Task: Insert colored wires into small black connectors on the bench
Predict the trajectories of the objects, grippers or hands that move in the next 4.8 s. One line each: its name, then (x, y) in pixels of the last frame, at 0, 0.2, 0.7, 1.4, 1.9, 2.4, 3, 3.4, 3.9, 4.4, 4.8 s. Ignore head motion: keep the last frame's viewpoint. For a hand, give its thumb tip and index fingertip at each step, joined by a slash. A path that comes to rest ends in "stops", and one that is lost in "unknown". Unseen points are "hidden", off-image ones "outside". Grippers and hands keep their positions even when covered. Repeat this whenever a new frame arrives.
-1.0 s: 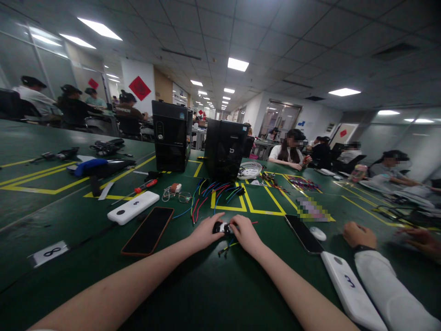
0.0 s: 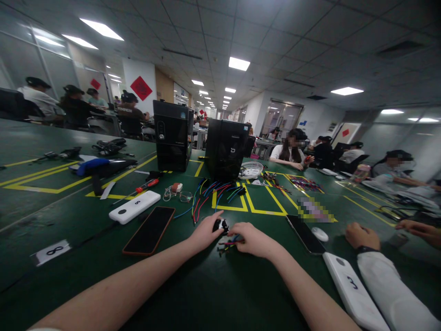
small black connector: (221, 225) (221, 225) (219, 225) (271, 212) (277, 216) stops
bunch of short colored wires: (229, 243) (227, 245) (225, 224) (273, 212) (283, 213) (283, 212) (282, 212) (282, 212) (284, 212) (288, 228) (289, 230)
left hand: (222, 229)/(223, 212) (222, 229)/(224, 212) (220, 228)/(220, 210) (222, 230)/(226, 211) (222, 230)/(228, 216) (224, 231)/(229, 225) (224, 232)/(229, 227) stops
right hand: (237, 245)/(227, 239) (235, 246)/(230, 243) (230, 228)/(228, 226) (268, 213)/(275, 217) (283, 209)/(287, 212) (285, 210)/(285, 208) (282, 212)/(280, 208) (283, 212)/(280, 207) (285, 211)/(282, 208) (286, 213)/(281, 209) (285, 216)/(280, 213)

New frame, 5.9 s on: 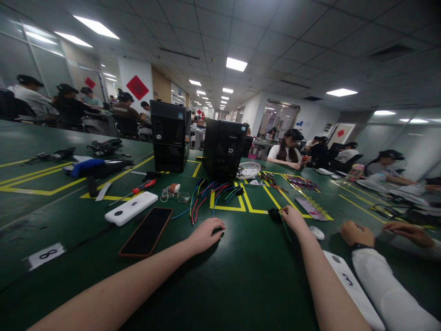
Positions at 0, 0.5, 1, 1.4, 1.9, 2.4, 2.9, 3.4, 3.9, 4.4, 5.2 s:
small black connector: (274, 215) (274, 214) (274, 215) (273, 214) (275, 215) (274, 215) (273, 215) (228, 221) (215, 224) stops
bunch of short colored wires: (286, 228) (286, 228) (287, 230) (280, 212) (283, 212) (279, 211) (279, 211) (257, 226) (242, 221) (244, 221) (246, 226)
left hand: (223, 233)/(227, 230) (223, 233)/(227, 230) (223, 232)/(227, 230) (222, 233)/(227, 231) (222, 233)/(226, 231) (222, 233)/(227, 231) (222, 233)/(227, 232) (220, 229)/(224, 215) (217, 226)/(221, 219) stops
right hand: (282, 211)/(281, 212) (280, 211)/(281, 210) (280, 212)/(279, 212) (280, 214)/(279, 218) (283, 208)/(280, 208) (278, 208)/(276, 209) (277, 211)/(274, 210) (234, 224)/(228, 221) (222, 239)/(216, 222) (221, 235)/(213, 227) (224, 233)/(220, 232)

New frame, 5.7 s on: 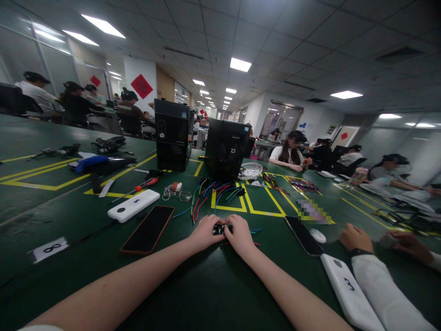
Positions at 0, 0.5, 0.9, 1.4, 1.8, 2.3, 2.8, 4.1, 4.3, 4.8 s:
small black connector: (218, 229) (219, 225) (220, 226) (220, 225) (221, 225) (220, 225) (222, 226) (278, 215) stops
bunch of short colored wires: (254, 234) (240, 234) (230, 242) (225, 242) (226, 248) (222, 243) (231, 229) (285, 211) stops
left hand: (224, 236)/(223, 226) (221, 230)/(221, 221) (221, 231)/(222, 222) (221, 230)/(222, 216) (221, 230)/(222, 217) (220, 230)/(222, 217) (222, 234)/(228, 214) (223, 232)/(229, 222) (223, 233)/(228, 225) (223, 233)/(229, 227)
right hand: (227, 227)/(225, 226) (228, 229)/(226, 229) (231, 226)/(229, 225) (231, 239)/(225, 236) (237, 248)/(233, 246) (234, 244)/(225, 240) (231, 231)/(234, 219) (286, 210)/(286, 211) (286, 210)/(285, 208) (284, 211)/(282, 207)

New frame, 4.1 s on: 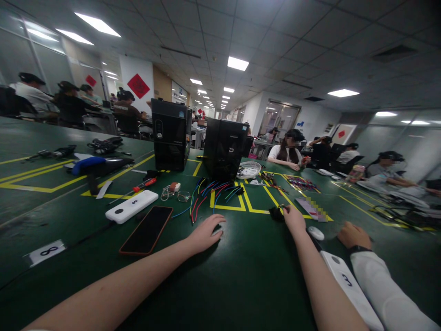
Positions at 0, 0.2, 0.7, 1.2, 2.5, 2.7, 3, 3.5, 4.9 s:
bunch of short colored wires: (283, 210) (283, 210) (282, 210) (282, 214) (291, 231) (291, 231) (288, 229) (289, 228) hidden
left hand: (222, 232)/(228, 221) (222, 232)/(227, 225) (222, 232)/(228, 226) (223, 232)/(227, 227) (223, 233)/(227, 229) stops
right hand: (284, 208)/(285, 209) (284, 209)/(283, 206) (283, 209)/(281, 205) (282, 212)/(279, 207) (284, 216)/(279, 212) (284, 215)/(278, 211) (283, 216)/(277, 213) (289, 206)/(288, 207) (276, 210)/(274, 207)

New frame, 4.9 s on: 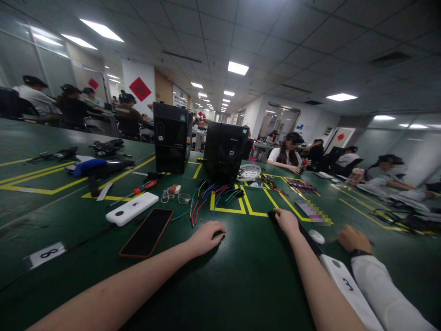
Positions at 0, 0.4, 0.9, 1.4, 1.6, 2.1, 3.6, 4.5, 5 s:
small black connector: (273, 215) (274, 214) (226, 228) (219, 230) (218, 230) (221, 229) stops
bunch of short colored wires: hidden (281, 211) (267, 217) (248, 225) (249, 227) (236, 236) (231, 244) (228, 252) (223, 242)
left hand: (224, 236)/(228, 233) (224, 236)/(228, 234) (222, 235)/(224, 213) stops
right hand: (276, 213)/(274, 210) (274, 213)/(273, 210) (233, 230)/(227, 218) (227, 234)/(221, 227) (225, 234)/(221, 231) (228, 233)/(228, 234) (235, 222)/(231, 223) (238, 250)/(233, 248) (230, 243)/(224, 243)

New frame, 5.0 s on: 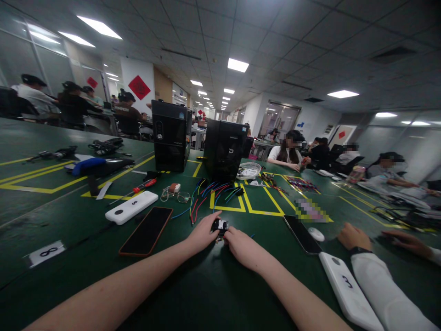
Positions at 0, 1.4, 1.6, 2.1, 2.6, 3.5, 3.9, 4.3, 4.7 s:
small black connector: (220, 225) (273, 249) (292, 250) stops
bunch of short colored wires: (222, 240) (276, 248) (296, 248) (293, 230) (294, 229) (307, 267) stops
left hand: (217, 231)/(222, 212) (224, 238)/(228, 215) (225, 237)/(228, 215) (225, 236)/(230, 226) (225, 236)/(230, 231) stops
right hand: (229, 241)/(224, 241) (275, 251)/(281, 253) (293, 249)/(300, 255) (300, 243)/(295, 239) (298, 246)/(291, 242) (306, 244)/(299, 236) stops

